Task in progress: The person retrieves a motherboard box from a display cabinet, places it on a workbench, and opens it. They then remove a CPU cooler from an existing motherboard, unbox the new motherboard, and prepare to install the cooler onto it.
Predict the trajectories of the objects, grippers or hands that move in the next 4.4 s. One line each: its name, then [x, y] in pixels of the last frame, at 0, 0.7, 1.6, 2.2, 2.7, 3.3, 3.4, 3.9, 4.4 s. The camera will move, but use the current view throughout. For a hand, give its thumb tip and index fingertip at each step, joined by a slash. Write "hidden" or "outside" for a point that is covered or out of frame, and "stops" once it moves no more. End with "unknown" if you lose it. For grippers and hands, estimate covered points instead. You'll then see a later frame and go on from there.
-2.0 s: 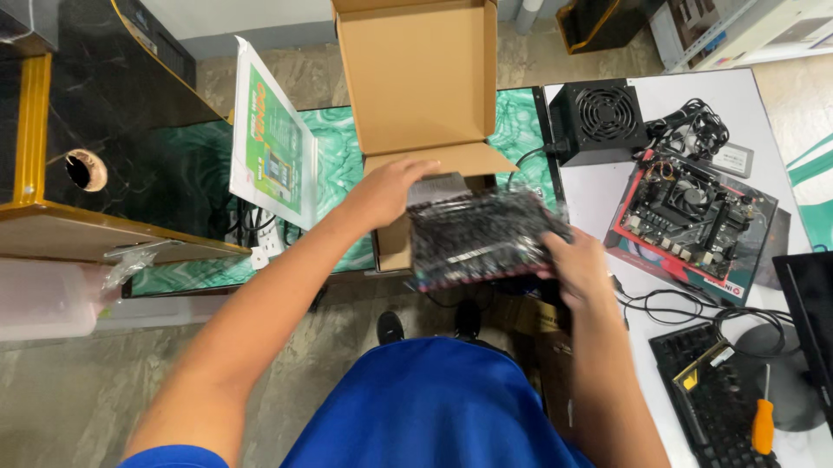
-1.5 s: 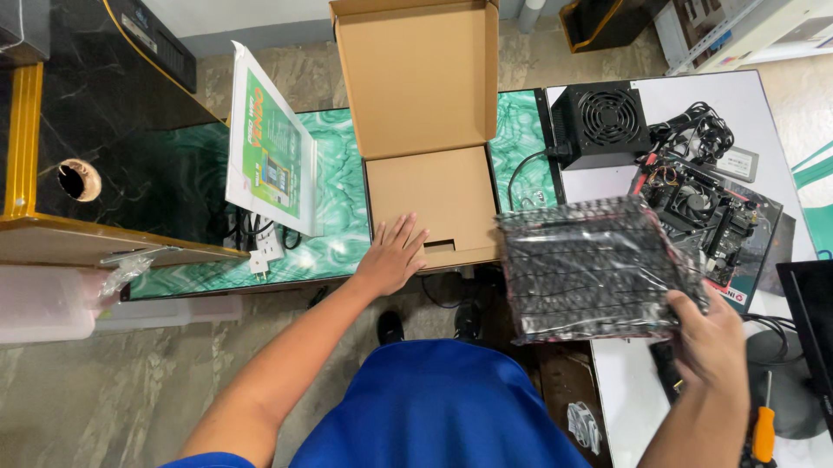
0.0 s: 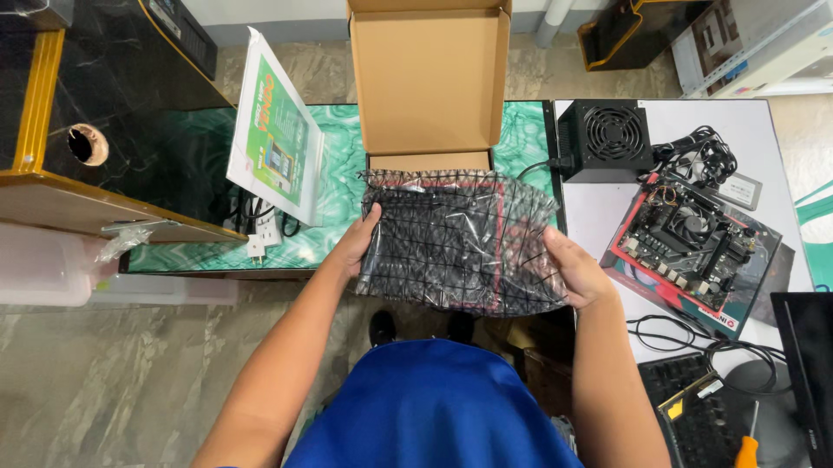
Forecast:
INPLAY B350 motherboard box: [429, 149] [429, 149] [431, 179] [433, 212] [418, 215] [396, 219] [395, 219] [412, 223] [412, 223]
bare motherboard with empty CPU socket: [436, 243] [456, 246] [573, 279] [626, 204] [599, 230] [447, 229] [445, 228] [446, 229] [453, 235]
grid-patterned anti-static bag: [462, 243] [469, 244] [586, 282] [639, 198] [612, 231] [458, 228] [456, 228] stops
left hand: [378, 204]/[397, 215] [404, 195]/[418, 205] [305, 56]/[365, 68] [340, 151]/[355, 158] [377, 238]/[343, 212] [377, 266]/[358, 268] [377, 265]/[358, 269] [367, 255]/[348, 266] [394, 190]/[388, 195]
right hand: [535, 244]/[519, 230] [504, 243]/[504, 232] [639, 270]/[627, 258] [674, 187]/[655, 180] [670, 218]/[647, 209] [514, 204]/[500, 201] [505, 205]/[492, 203] [492, 210]/[482, 210] [507, 209]/[495, 207]

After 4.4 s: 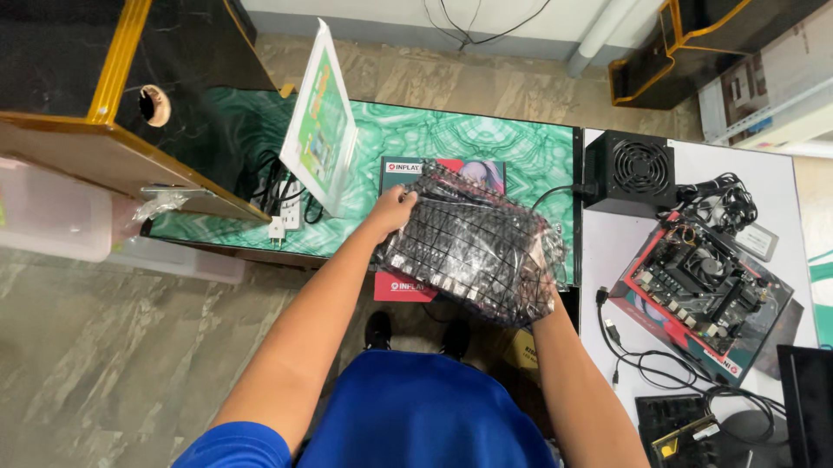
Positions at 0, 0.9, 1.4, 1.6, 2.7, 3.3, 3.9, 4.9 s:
bare motherboard with empty CPU socket: [466, 247] [611, 265] [595, 234] [553, 233] [461, 235] [456, 231] stops
grid-patterned anti-static bag: [471, 244] [437, 221] [372, 279] [286, 292] [262, 138] [282, 116] stops
left hand: [417, 195]/[408, 199] [371, 206]/[352, 200] [304, 279]/[304, 271] [238, 314]/[232, 302] [275, 144]/[256, 118] [263, 175]/[276, 176] [374, 228]/[370, 211] [407, 211]/[402, 189]
right hand: [523, 229]/[510, 226] [704, 282]/[660, 261] [688, 260]/[648, 231] [638, 243]/[596, 219] [522, 205]/[495, 209] [500, 216]/[516, 204] [449, 242]/[452, 213] [456, 219]/[456, 200]

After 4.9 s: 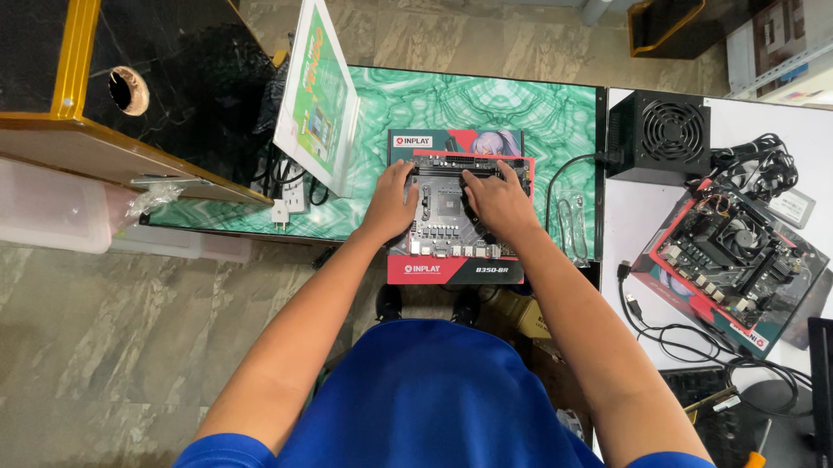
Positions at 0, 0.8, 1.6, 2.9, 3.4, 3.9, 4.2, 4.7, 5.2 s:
bare motherboard with empty CPU socket: [466, 207] [467, 208] [477, 170] [493, 167] stops
motherboard with CPU cooler fan: [729, 254] [729, 254] [729, 254] [695, 257] [693, 252] [714, 250] [709, 249] stops
red and dark motherboard box: [725, 272] [725, 272] [725, 272] [704, 271] [704, 266] [734, 268] stops
left hand: [415, 187]/[409, 163] [407, 198]/[390, 186] [417, 146]/[399, 143] [637, 210]/[628, 229] [629, 207]/[613, 219] [648, 204]/[656, 198] [644, 197]/[645, 195] [704, 275]/[720, 252] [688, 274]/[698, 239]
right hand: [468, 194]/[466, 174] [529, 195]/[542, 183] [547, 176]/[539, 175] [745, 310]/[751, 314] [731, 293]/[755, 293] [676, 234]/[695, 215] [692, 223]/[693, 213] [653, 197]/[669, 202] [670, 205]/[671, 205]

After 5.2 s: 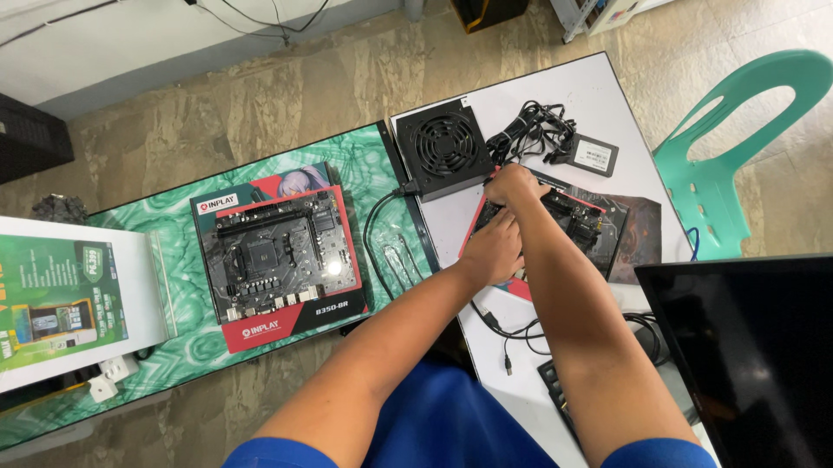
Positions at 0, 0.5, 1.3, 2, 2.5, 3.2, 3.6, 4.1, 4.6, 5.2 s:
motherboard with CPU cooler fan: [544, 227] [541, 233] [530, 234] [524, 238] [524, 242] stops
left hand: [528, 259]/[526, 221] [521, 259]/[531, 213] [509, 293]/[516, 272] [470, 228]/[483, 218] [484, 221]/[503, 203] [482, 222]/[508, 203] [481, 227]/[507, 199] [478, 220]/[496, 205] [473, 223]/[473, 216] [480, 226]/[479, 219]
right hand: [498, 194]/[503, 190] [504, 174]/[517, 179] [476, 222]/[485, 212] [560, 216]/[557, 210] [537, 251]/[539, 239] stops

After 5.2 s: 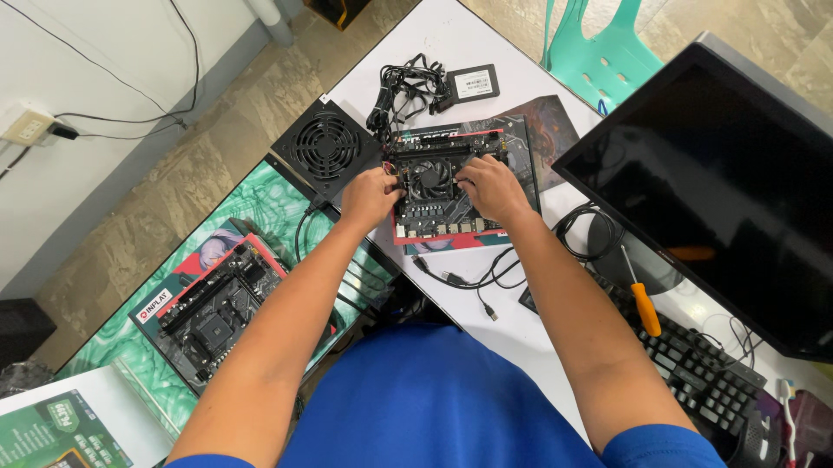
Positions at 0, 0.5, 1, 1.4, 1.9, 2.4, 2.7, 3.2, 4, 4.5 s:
left hand: [403, 193]/[400, 187] [405, 191]/[399, 183] [441, 207]/[453, 176] [440, 208]/[447, 192] [436, 203]/[439, 188] [435, 204]/[442, 187] [425, 188]/[434, 154] [397, 193]/[397, 185] [415, 179]/[412, 168] [405, 165]/[404, 161]
right hand: [461, 184]/[459, 179] [463, 185]/[459, 176] [461, 187]/[460, 179] [459, 189]/[459, 182] [460, 186]/[458, 180] [458, 187]/[458, 182] [460, 179]/[462, 162] [460, 179]/[457, 175] stops

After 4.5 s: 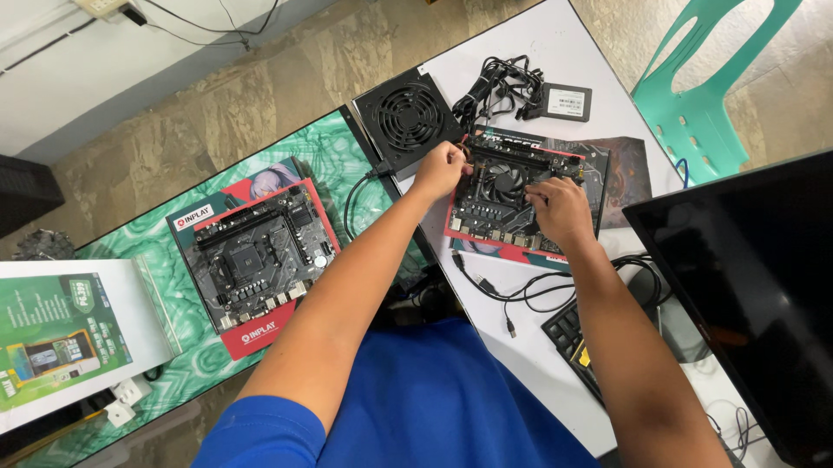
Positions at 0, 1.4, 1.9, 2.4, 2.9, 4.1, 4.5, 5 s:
motherboard with CPU cooler fan: [514, 194] [516, 191] [523, 192] [523, 193] [526, 194] [536, 193] [529, 191] [525, 189]
left hand: [469, 164]/[468, 160] [479, 190]/[479, 181] [485, 189]/[487, 177] [490, 191]/[488, 178] [492, 192]/[491, 179] stops
right hand: [530, 196]/[528, 191] [490, 181]/[499, 164] [501, 179]/[508, 167] [503, 182]/[513, 173] [504, 181]/[514, 175] [518, 153]/[518, 159] [506, 165]/[513, 155] [499, 168]/[493, 161]

